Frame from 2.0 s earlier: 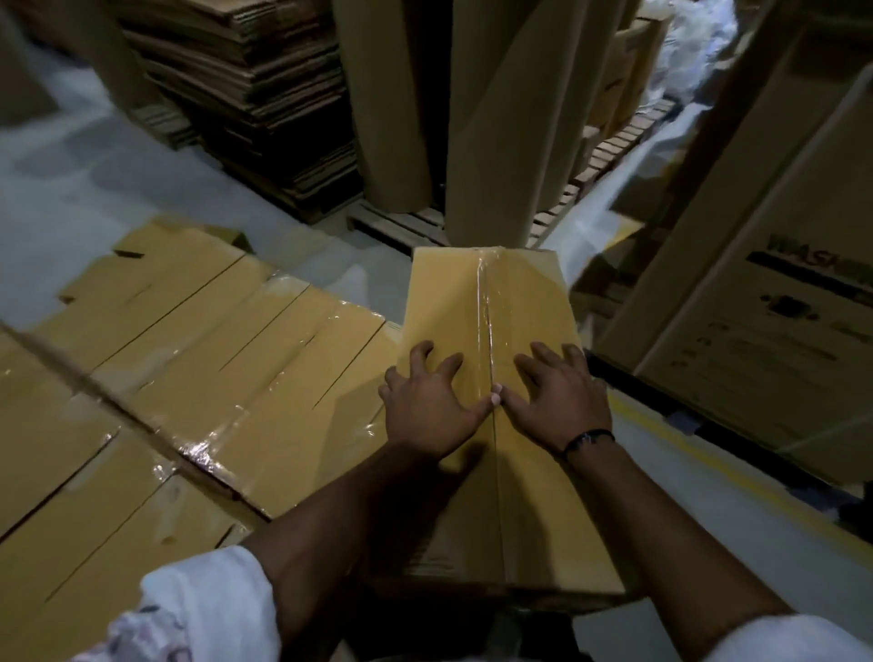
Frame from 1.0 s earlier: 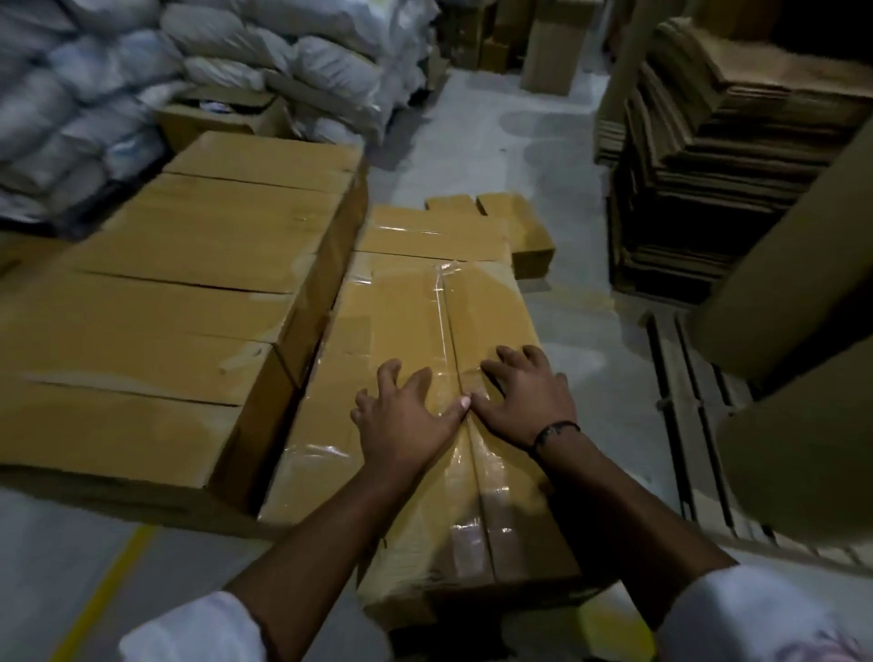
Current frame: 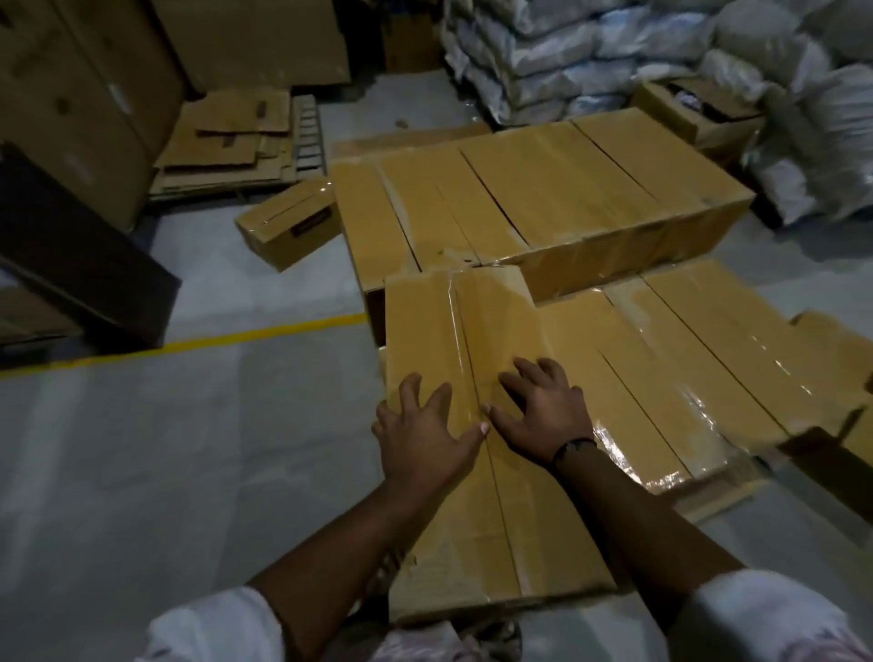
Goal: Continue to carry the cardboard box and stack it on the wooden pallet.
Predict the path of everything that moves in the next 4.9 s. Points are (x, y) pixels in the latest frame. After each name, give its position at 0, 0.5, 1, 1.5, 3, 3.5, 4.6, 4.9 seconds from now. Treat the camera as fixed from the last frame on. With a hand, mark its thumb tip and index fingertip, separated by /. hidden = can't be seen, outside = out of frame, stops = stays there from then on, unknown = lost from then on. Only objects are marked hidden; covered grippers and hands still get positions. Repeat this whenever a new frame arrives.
taped cardboard box: (477, 416) (473, 415) (469, 403) (476, 405) (476, 394) (476, 397) (486, 405) (486, 405)
left hand: (484, 422)/(445, 387) (487, 430)/(444, 401) (494, 465)/(460, 420) (512, 586)/(474, 497) (481, 575)/(473, 509) (475, 575)/(474, 510) (747, 519)/(716, 487) outside
right hand: (490, 405)/(504, 378) (490, 409)/(497, 376) (518, 440)/(504, 398) (561, 546)/(541, 480) (586, 527)/(554, 497) (588, 531)/(556, 499) (781, 519)/(770, 484) outside

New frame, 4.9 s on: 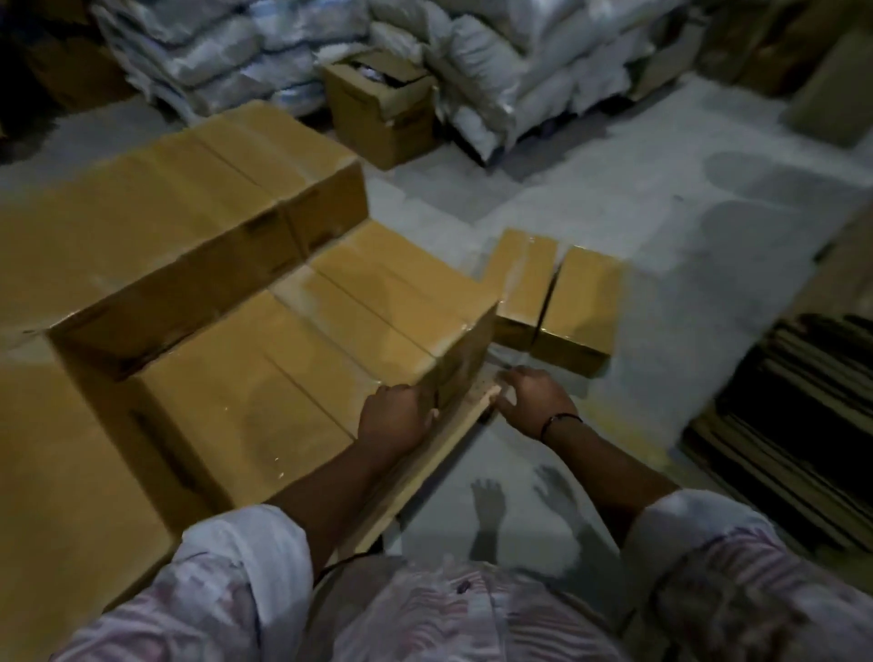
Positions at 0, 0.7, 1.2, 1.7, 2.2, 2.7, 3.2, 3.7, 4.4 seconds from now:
cardboard box with yellowish tape: (582, 306) (582, 306) (582, 306) (583, 298) (586, 302) (606, 221) (523, 174) (445, 253) (300, 401)
left hand: (438, 414)/(425, 405) (561, 302)/(551, 301) (574, 275)/(566, 279) (581, 292)/(572, 280) (585, 290)/(571, 272) (613, 189)/(581, 180) (536, 144)/(482, 132) (478, 226)/(379, 211) (309, 398)/(194, 407)
right hand: (494, 397)/(500, 380) (607, 316)/(615, 313) (612, 289)/(620, 293) (596, 293)/(605, 288) (595, 295)/(605, 295) (618, 191)/(635, 190) (537, 141)/(546, 125) (472, 232)/(459, 197) (316, 385)/(306, 333)

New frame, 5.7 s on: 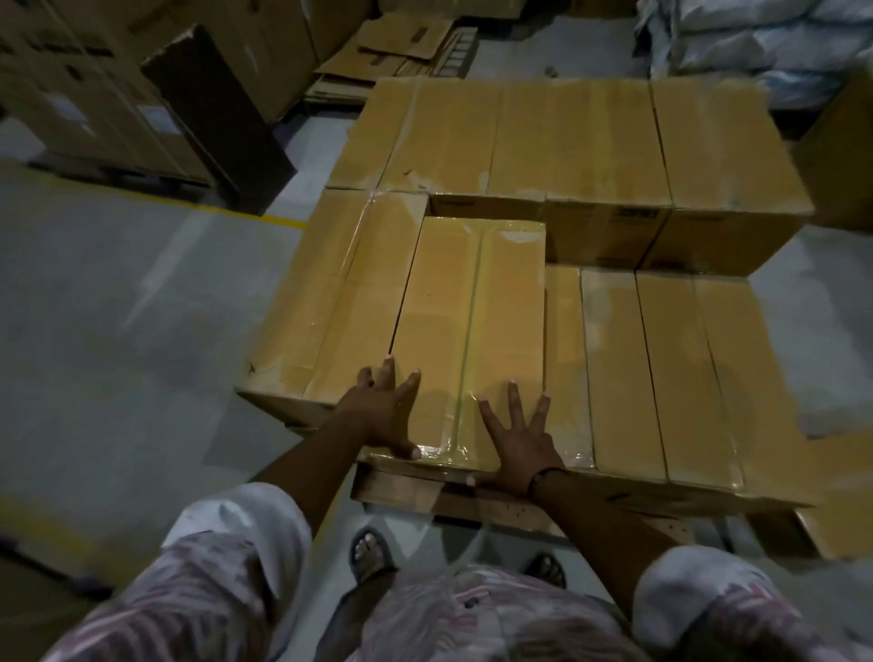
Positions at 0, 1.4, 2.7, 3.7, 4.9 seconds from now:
cardboard box with yellowish tape: (472, 334) (462, 308) (464, 305) (453, 298) (559, 311)
left hand: (416, 454)/(418, 367) (402, 423)/(421, 340) (402, 419)/(423, 341) (449, 431)/(463, 379) outside
right hand: (466, 481)/(482, 396) (480, 389)/(522, 347) (478, 390)/(512, 348) (465, 414)/(484, 379) outside

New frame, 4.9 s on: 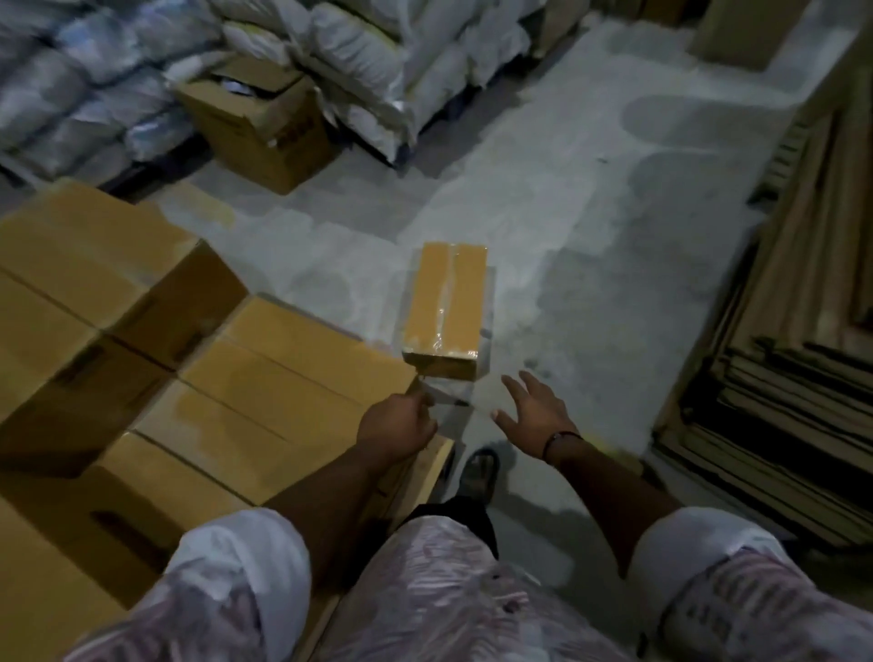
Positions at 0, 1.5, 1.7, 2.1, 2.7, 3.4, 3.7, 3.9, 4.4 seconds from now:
cardboard box with clear tape: (446, 303) (450, 294) (452, 288) (439, 213) (361, 249) (234, 444) (222, 443) (213, 446) (213, 481)
left hand: (440, 421)/(429, 405) (446, 279)/(422, 270) (451, 270)/(422, 265) (440, 181)/(403, 176) (359, 200)/(277, 226) (204, 402)/(98, 470) (187, 416)/(97, 464) (180, 431)/(105, 467) (230, 559)/(159, 542)
right hand: (494, 409)/(507, 374) (461, 291)/(469, 280) (459, 282)/(468, 270) (439, 181)/(438, 174) (331, 188)/(309, 172) (196, 390)/(169, 359) (201, 395)/(181, 373) (197, 407)/(182, 384) (249, 490)/(231, 445)

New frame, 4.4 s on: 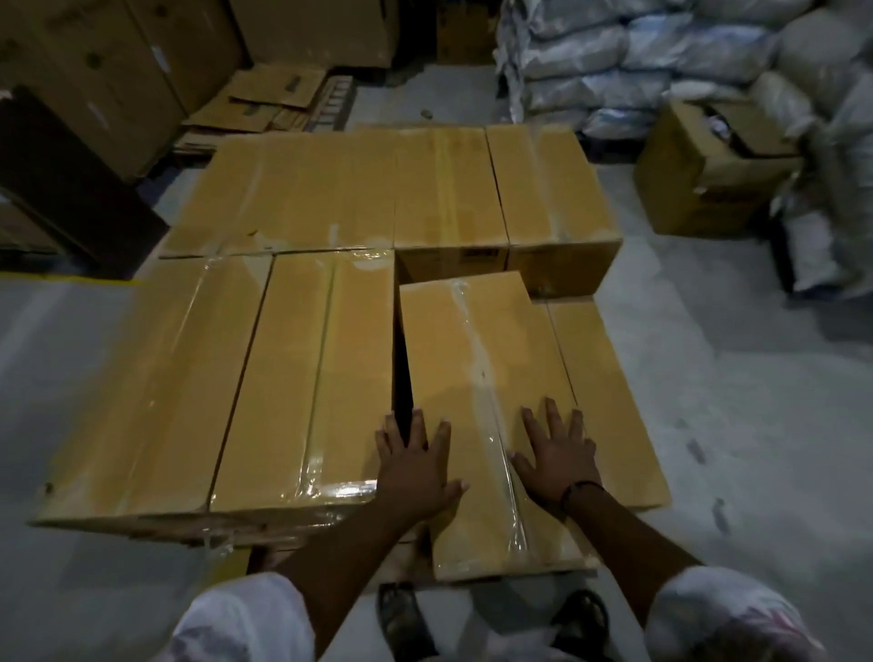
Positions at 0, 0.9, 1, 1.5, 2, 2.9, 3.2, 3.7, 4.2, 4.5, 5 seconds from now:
cardboard box with clear tape: (486, 410) (504, 419) (504, 420) (485, 398) (470, 377) (467, 366) (467, 366) (465, 369) (466, 366) (459, 368) (454, 369)
left hand: (467, 480)/(443, 416) (507, 592)/(473, 477) (497, 593)/(474, 476) (447, 544)/(448, 455) (399, 525)/(417, 435) (425, 505)/(412, 417) (428, 480)/(411, 415) (480, 407)/(471, 346) (500, 314)/(492, 287) (484, 297)/(476, 264) (477, 299)/(469, 267)
right hand: (511, 451)/(528, 407) (576, 569)/(557, 490) (581, 567)/(559, 493) (548, 529)/(531, 476) (522, 510)/(523, 445) (508, 466)/(530, 419) (510, 460)/(528, 422) (518, 430)/(536, 390) (519, 354)/(526, 318) (512, 309)/(526, 282) (512, 298)/(515, 291)

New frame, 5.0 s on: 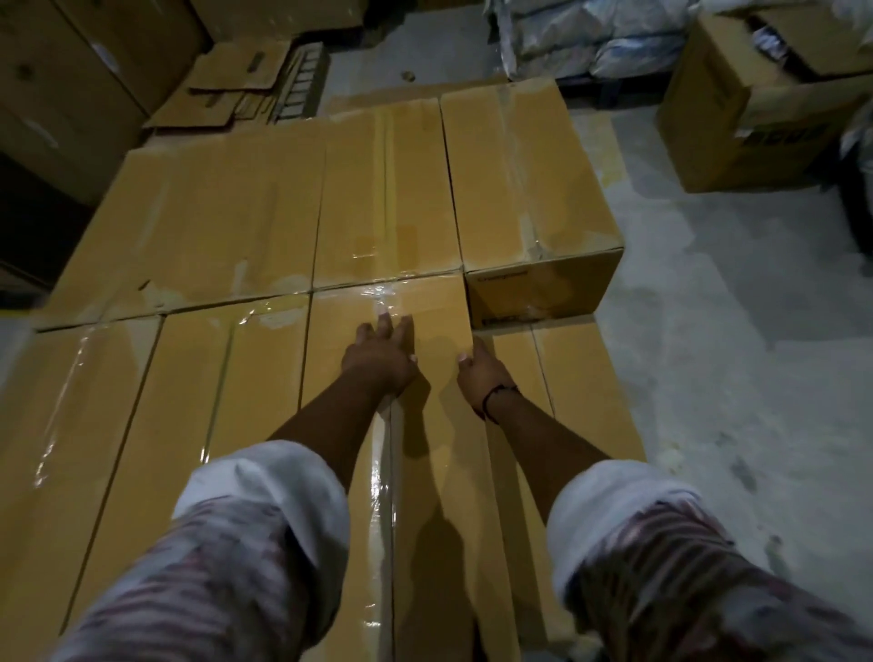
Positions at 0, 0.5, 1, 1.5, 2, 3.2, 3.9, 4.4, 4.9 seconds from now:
left hand: (416, 359)/(404, 313) (401, 520)/(387, 464) (409, 583)/(394, 500) (461, 607)/(422, 525) (562, 562)/(501, 486) (721, 158)/(652, 142) outside/(569, 21) outside/(438, 17) outside/(347, 13)
right hand: (462, 356)/(471, 339) (397, 564)/(422, 494) (406, 608)/(441, 529) (472, 600)/(510, 538) (685, 618)/(675, 541) (772, 130)/(760, 102) (608, 1)/outside outside outside

